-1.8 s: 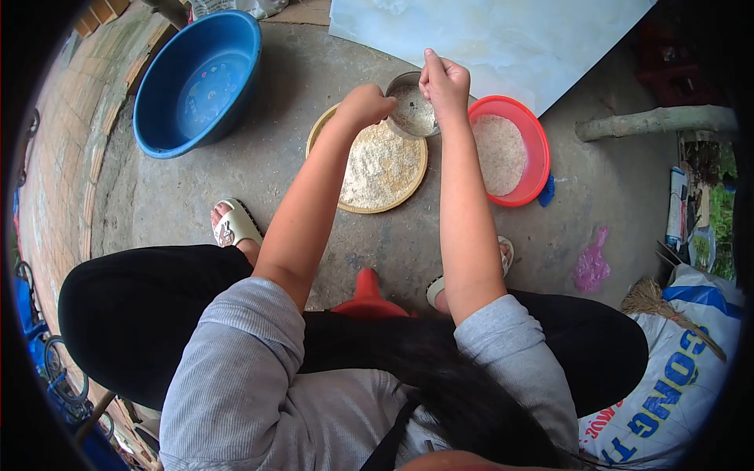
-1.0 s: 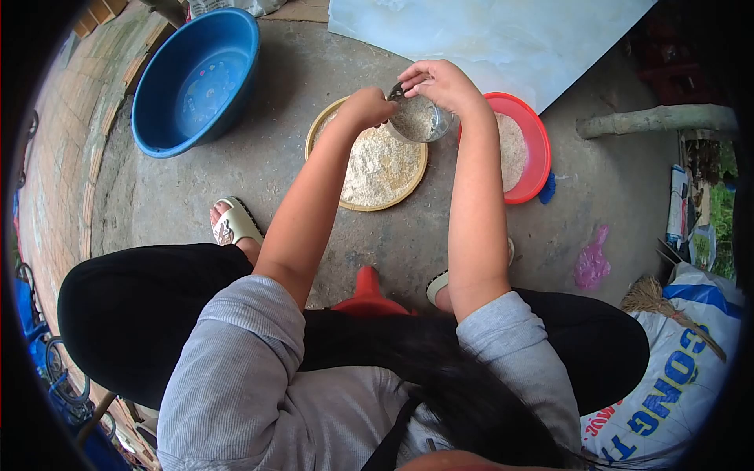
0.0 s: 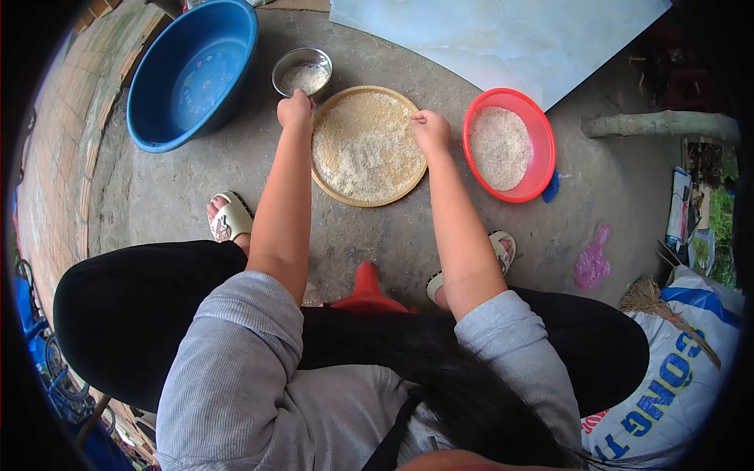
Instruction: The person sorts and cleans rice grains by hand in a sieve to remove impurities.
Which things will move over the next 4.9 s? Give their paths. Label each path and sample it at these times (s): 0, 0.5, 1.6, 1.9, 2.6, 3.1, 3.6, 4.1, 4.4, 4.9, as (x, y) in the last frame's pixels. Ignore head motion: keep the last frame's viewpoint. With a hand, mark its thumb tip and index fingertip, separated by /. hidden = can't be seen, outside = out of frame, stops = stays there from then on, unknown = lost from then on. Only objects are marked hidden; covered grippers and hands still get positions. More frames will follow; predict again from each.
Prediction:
left hand: (301, 92)/(312, 102) (347, 86)/(352, 96) (414, 150)/(418, 135) (403, 148)/(404, 144) (397, 154)/(402, 145) (411, 128)/(410, 114) (403, 165)/(407, 161) (407, 126)/(413, 114) (400, 165)/(405, 158) (423, 128)/(426, 124)
right hand: (413, 121)/(413, 119) (421, 116)/(420, 115) (442, 120)/(429, 125) (443, 121)/(425, 123) (443, 121)/(427, 125) (447, 126)/(438, 134) (447, 124)/(439, 134) (447, 123)/(427, 126) (444, 121)/(432, 132) (431, 112)/(413, 117)

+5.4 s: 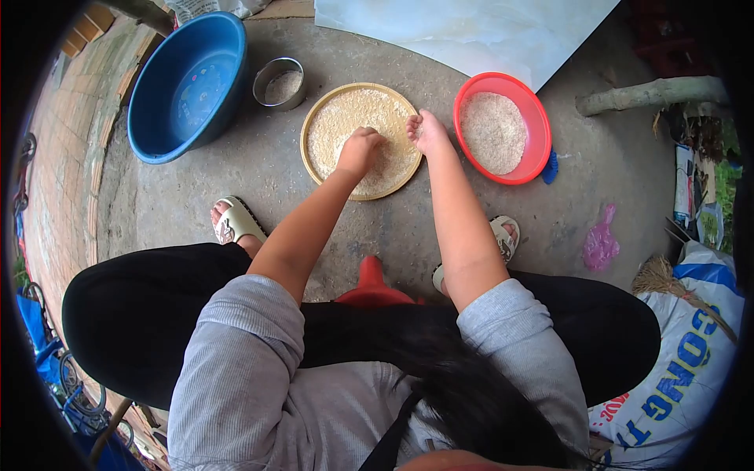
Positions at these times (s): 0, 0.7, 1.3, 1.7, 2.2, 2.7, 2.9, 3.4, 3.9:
left hand: (378, 144)/(384, 139) (401, 174)/(406, 165) (402, 117)/(407, 110) (388, 151)/(393, 134) (379, 112)/(379, 106) (380, 159)/(383, 150) (351, 129)/(352, 125) (384, 128)/(385, 116) (363, 146)/(369, 141)
right hand: (421, 109)/(413, 116) (411, 106)/(407, 116) (407, 103)/(393, 108) (415, 108)/(410, 116) (406, 109)/(394, 117) (420, 106)/(407, 109) (414, 106)/(401, 111) (402, 111)/(390, 115) (411, 110)/(398, 114)

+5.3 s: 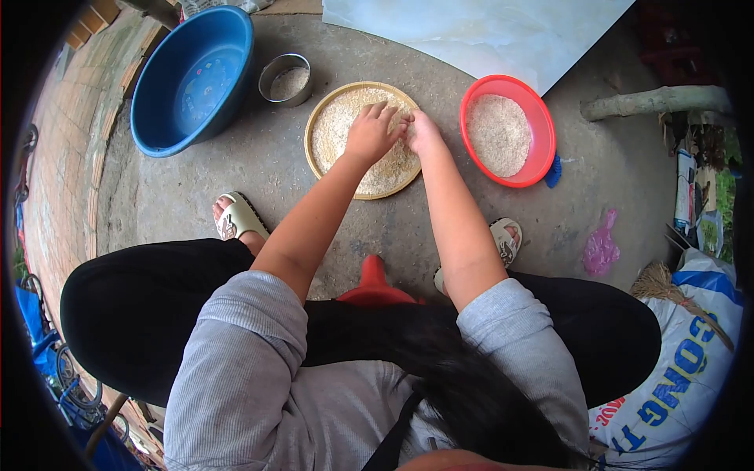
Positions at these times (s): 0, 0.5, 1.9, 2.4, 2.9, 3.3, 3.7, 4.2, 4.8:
left hand: (399, 124)/(395, 108) (366, 121)/(369, 118) (347, 110)/(368, 105) (307, 97)/(312, 107) (316, 105)/(323, 115) (318, 107)/(326, 116) (339, 108)/(353, 109) (324, 108)/(327, 120) (322, 101)/(324, 115)
right hand: (413, 109)/(405, 113) (414, 113)/(403, 116) (343, 118)/(350, 117) (383, 116)/(389, 101) (356, 130)/(345, 112) (362, 149)/(353, 137) (347, 127)/(346, 122) (380, 119)/(389, 98) (365, 132)/(356, 124)

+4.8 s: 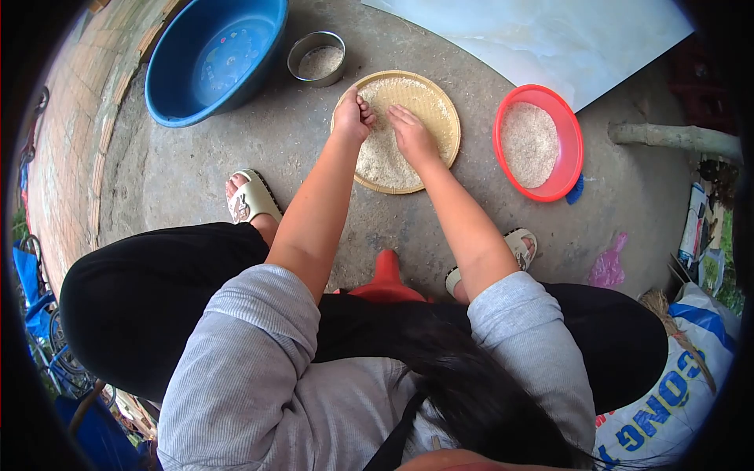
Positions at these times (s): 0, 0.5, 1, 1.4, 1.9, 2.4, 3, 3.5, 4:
left hand: (355, 86)/(356, 101) (364, 88)/(374, 97) (413, 69)/(419, 86) (420, 106)/(422, 99) (396, 159)/(409, 150) (436, 133)/(441, 124) (422, 158)/(427, 152) (443, 111)/(443, 100) (424, 159)/(430, 149)
right hand: (397, 124)/(389, 114) (392, 110)/(390, 105) (426, 95)/(407, 98) (435, 101)/(424, 100) (441, 110)/(428, 111) (443, 112)/(430, 111) (456, 96)/(447, 97) (443, 104)/(433, 104) (454, 101)/(443, 100)

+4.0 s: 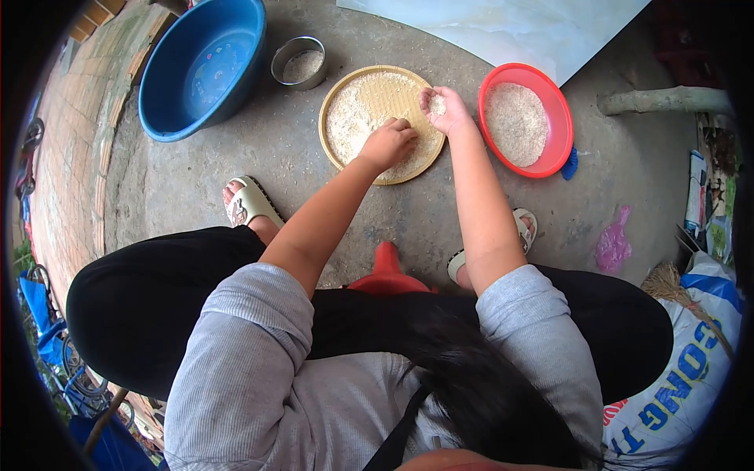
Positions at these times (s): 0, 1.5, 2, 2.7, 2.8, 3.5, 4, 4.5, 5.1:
left hand: (411, 147)/(416, 137) (423, 113)/(425, 109) (424, 156)/(430, 148) (433, 109)/(436, 98) (418, 104)/(419, 91) (391, 111)/(394, 108) (409, 132)/(410, 121) (393, 103)/(398, 99) (409, 159)/(414, 151)

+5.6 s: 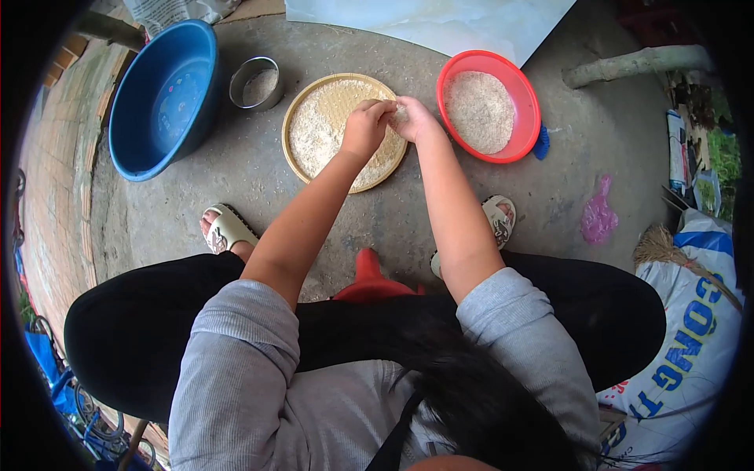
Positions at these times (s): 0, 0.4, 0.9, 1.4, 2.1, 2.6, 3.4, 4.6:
left hand: (389, 114)/(391, 109) (357, 97)/(354, 85) (396, 130)/(399, 113) (384, 99)/(384, 95) (378, 105)/(373, 88) (397, 123)/(397, 113) (401, 103)/(400, 93) (406, 111)/(409, 100)
right hand: (398, 97)/(388, 100) (407, 91)/(402, 94) (411, 91)/(402, 95) (405, 92)/(395, 96) (413, 100)/(413, 110) (416, 99)/(415, 109) (417, 102)/(405, 104) (418, 101)/(404, 104)

